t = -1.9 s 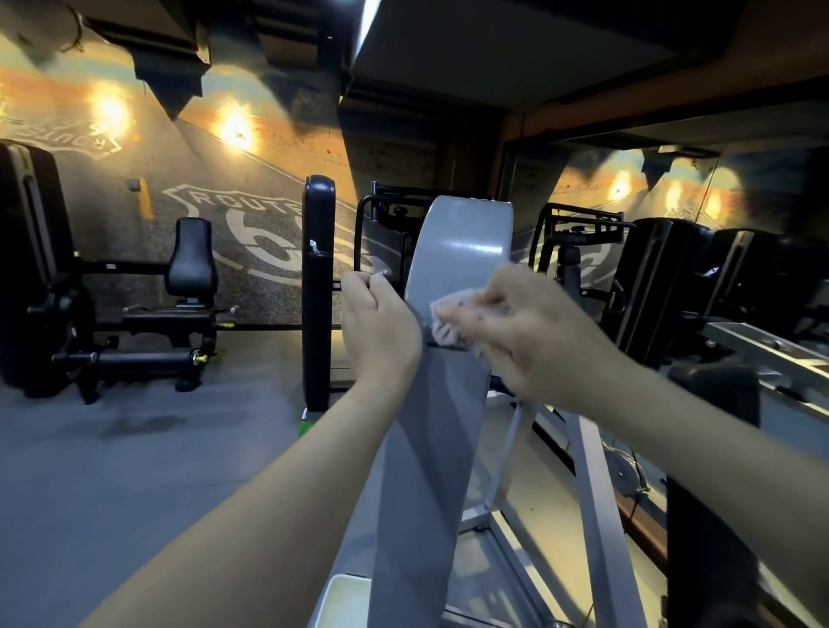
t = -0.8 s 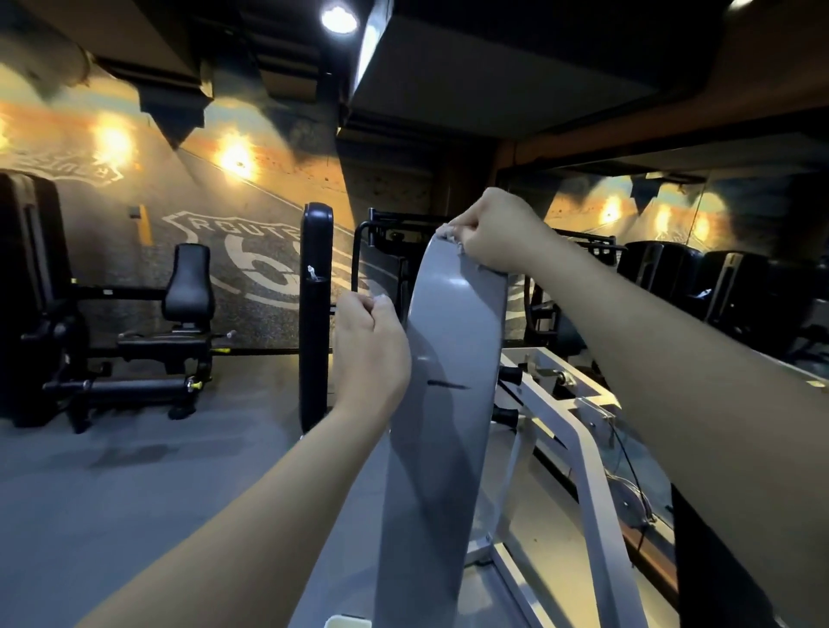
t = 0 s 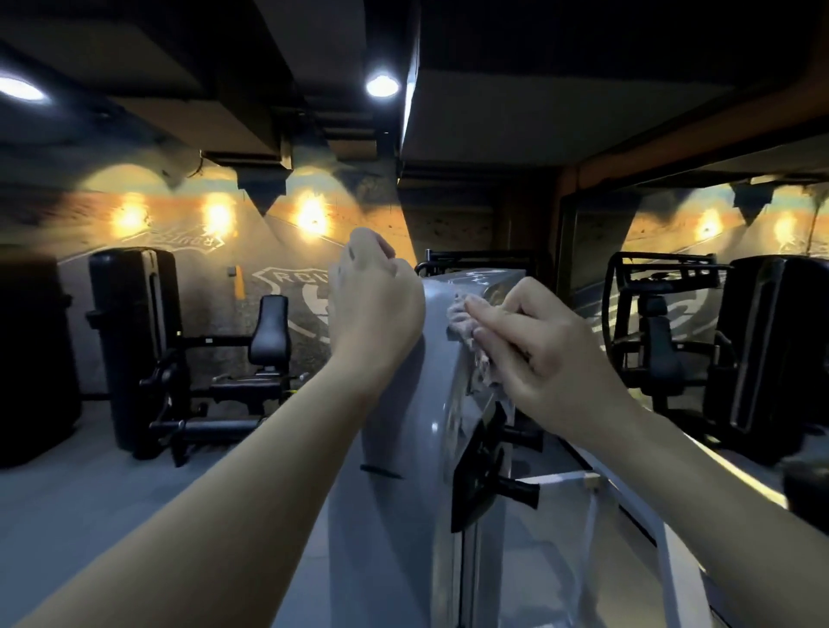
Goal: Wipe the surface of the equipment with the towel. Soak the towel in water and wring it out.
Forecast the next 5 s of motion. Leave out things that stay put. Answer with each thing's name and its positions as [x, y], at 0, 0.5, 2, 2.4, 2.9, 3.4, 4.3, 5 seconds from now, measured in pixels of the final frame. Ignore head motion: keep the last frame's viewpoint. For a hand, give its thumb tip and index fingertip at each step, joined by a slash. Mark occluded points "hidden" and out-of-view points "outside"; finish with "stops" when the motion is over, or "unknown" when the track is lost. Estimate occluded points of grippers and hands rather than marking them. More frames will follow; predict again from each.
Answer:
small pale pink towel: [469, 330] [540, 397] outside [249, 573] [349, 545] outside outside outside
left hand: [389, 260]/[393, 255] [498, 359]/[497, 357] outside/[134, 621] [243, 558]/[252, 546] [329, 538]/[334, 534] outside outside outside
right hand: [482, 326]/[468, 294] [537, 372]/[521, 377] [219, 624]/[224, 608] [269, 576]/[263, 579] [377, 557]/[373, 546] outside outside unknown

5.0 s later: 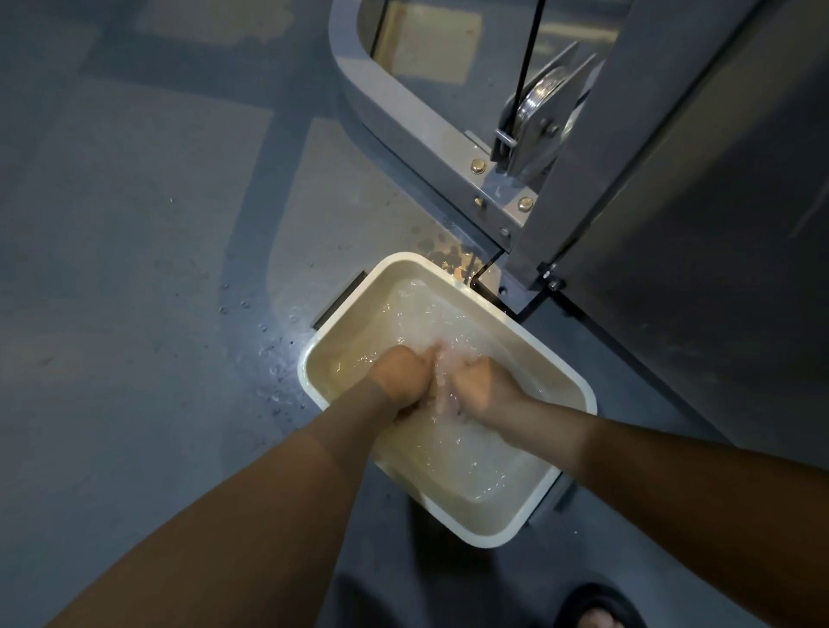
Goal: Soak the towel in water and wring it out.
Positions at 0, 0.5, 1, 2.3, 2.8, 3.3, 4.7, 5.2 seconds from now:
small pale pink towel: [444, 375] [445, 368] [445, 372] [430, 364] [437, 370] [424, 392] [433, 392] [403, 381]
left hand: [428, 361]/[429, 397] [437, 378]/[457, 394] [430, 372]/[440, 380] [405, 375]/[410, 359] [421, 367]/[404, 360] [418, 360]/[421, 373] [431, 371]/[427, 372] [407, 367]/[411, 379]

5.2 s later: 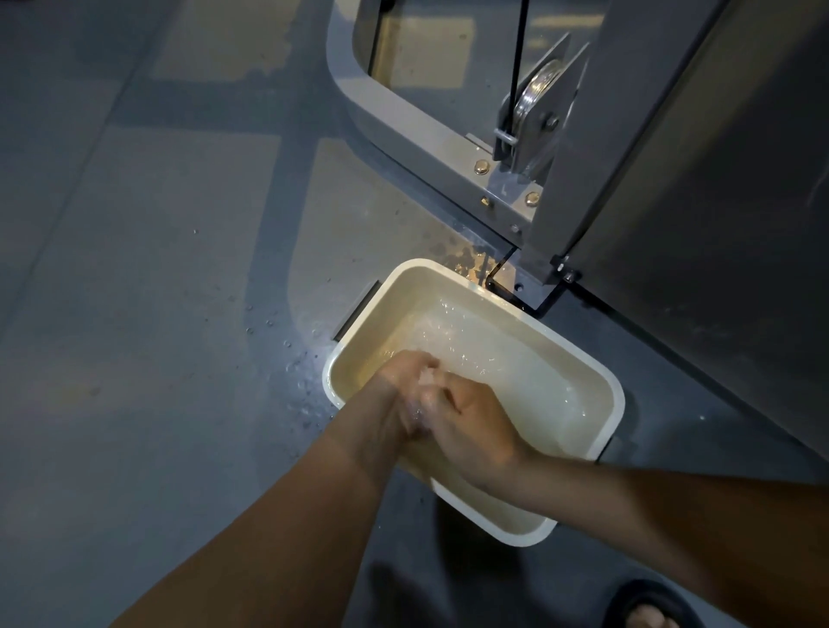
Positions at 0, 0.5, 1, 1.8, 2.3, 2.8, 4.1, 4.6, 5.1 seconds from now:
small pale pink towel: [425, 385] [454, 377] [426, 392] [404, 402] [440, 365] [435, 378] [432, 386] [404, 415] [455, 375]
left hand: [428, 371]/[433, 382] [434, 363]/[464, 366] [445, 368]/[454, 376] [440, 370]/[443, 389] [439, 369]/[440, 369] [436, 355]/[446, 381] [421, 393]/[444, 390] [431, 381]/[439, 386] [442, 368]/[467, 393]
right hand: [421, 376]/[407, 400] [482, 369]/[495, 354] [412, 391]/[423, 397] [404, 392]/[408, 421] [459, 365]/[450, 380] [439, 355]/[432, 378] [443, 367]/[447, 371] unknown

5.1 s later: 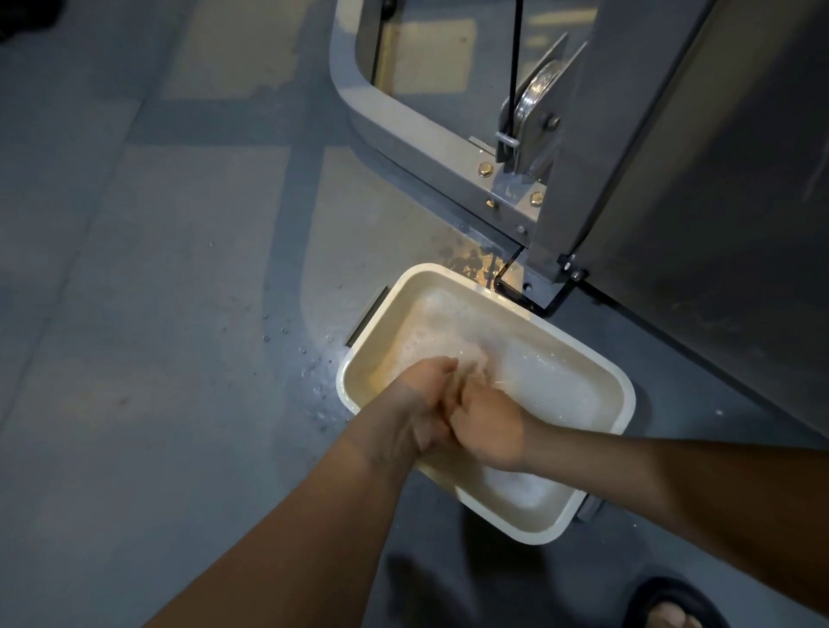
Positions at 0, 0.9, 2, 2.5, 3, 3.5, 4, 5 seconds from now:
small pale pink towel: [466, 375] [426, 401] [451, 390] [469, 373] [458, 367] [458, 387] [468, 386] [469, 388]
left hand: [453, 370]/[478, 394] [447, 368]/[449, 385] [442, 396]/[463, 386] [469, 385]/[464, 383] [458, 384]/[454, 330] [425, 385]/[434, 374] [465, 410]/[456, 410] [466, 391]/[454, 407]
right hand: [454, 398]/[455, 391] [416, 400]/[426, 419] [462, 374]/[471, 383] [483, 366]/[480, 367] [471, 379]/[447, 376] [454, 418]/[473, 414] [475, 375]/[477, 372] [475, 383]/[471, 387]

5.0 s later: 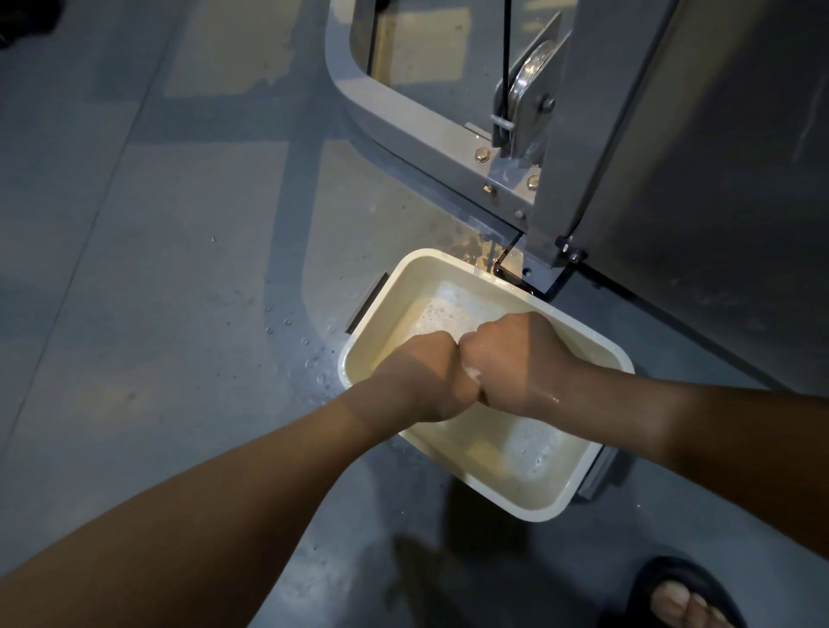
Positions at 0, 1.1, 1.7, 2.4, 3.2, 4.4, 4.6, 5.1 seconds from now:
small pale pink towel: [469, 370] [469, 368] [479, 358] [459, 383] [461, 372] [384, 403] outside hidden
left hand: [466, 374]/[454, 389] [463, 365]/[447, 385] [466, 363]/[467, 329] [449, 379]/[439, 399] [452, 410]/[454, 419] [359, 432]/[363, 453] unknown
right hand: [475, 365]/[470, 369] [475, 355]/[480, 364] [484, 407]/[502, 386] [462, 374]/[469, 386] [466, 357]/[466, 361] [488, 428]/[470, 401] [304, 545]/[266, 523] unknown

